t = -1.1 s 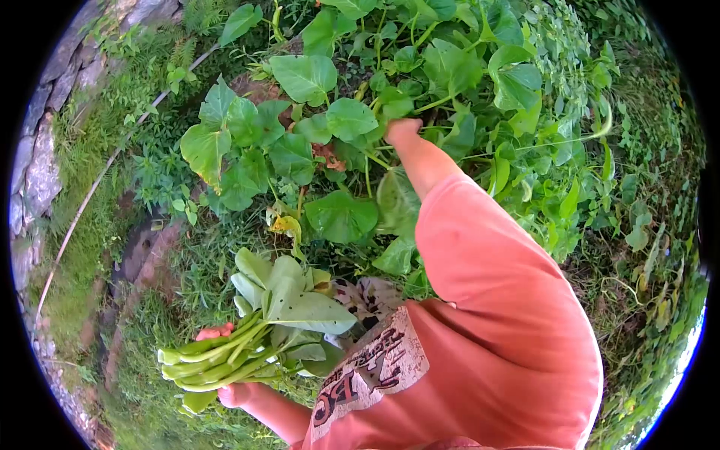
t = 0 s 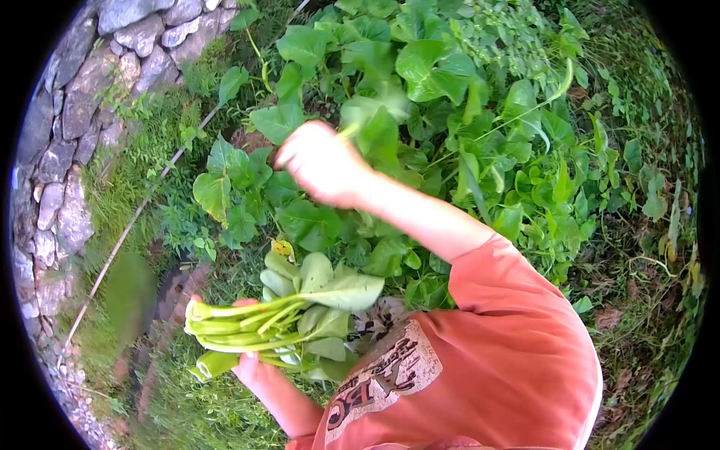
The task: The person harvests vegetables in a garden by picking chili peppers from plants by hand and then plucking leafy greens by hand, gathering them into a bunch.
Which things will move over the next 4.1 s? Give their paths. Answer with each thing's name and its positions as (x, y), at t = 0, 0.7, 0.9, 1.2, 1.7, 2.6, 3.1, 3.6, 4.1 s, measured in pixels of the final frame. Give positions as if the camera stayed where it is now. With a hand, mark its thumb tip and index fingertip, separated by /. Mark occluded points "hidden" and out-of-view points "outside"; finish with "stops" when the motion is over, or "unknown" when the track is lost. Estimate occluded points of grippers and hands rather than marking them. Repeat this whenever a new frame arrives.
bunch of leafy greens: (276, 321) (252, 248) (220, 262) (210, 263) (214, 247) (213, 243) (214, 243) (212, 246) (221, 239)
green leaf with stalk: (369, 115) (275, 212) (236, 232) (226, 236) (233, 220) hidden hidden hidden hidden
leafy green vine shoot: (428, 84) (428, 84) (428, 84) (428, 84) (428, 84) (423, 53) (440, 76) (442, 65) (465, 74)
left hand: (250, 346)/(215, 300) (218, 243)/(212, 224) (184, 270)/(180, 244) (176, 270)/(173, 247) (178, 250)/(176, 228) (179, 246)/(178, 228) (182, 246)/(180, 227) (178, 248)/(176, 228) (193, 242)/(188, 217)
right hand: (297, 169)/(293, 165) (229, 117)/(233, 122) (328, 59)/(334, 68) (401, 100)/(402, 99) (410, 141)/(404, 135) (380, 89)/(384, 86) (390, 100)/(395, 101) (375, 83)/(386, 83) (413, 104)/(415, 104)

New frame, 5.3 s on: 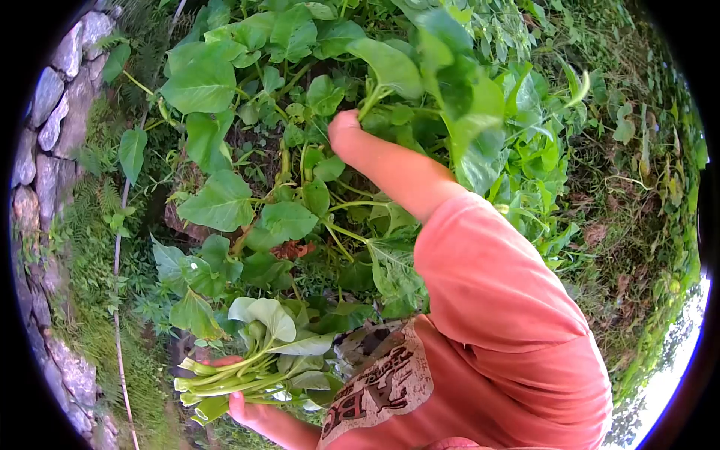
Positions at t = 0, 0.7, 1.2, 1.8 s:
bunch of leafy greens: (257, 369) (247, 371) (241, 371) (238, 376)
leafy green vine shoot: (405, 81) (426, 60) (441, 86) (435, 97)
left hand: (232, 391)/(202, 358) (227, 396)/(198, 365) (215, 394)/(190, 366) (224, 398)/(193, 367)
right hand: (348, 144)/(344, 133) (367, 114)/(368, 105) (371, 112)/(374, 110) (361, 126)/(370, 117)

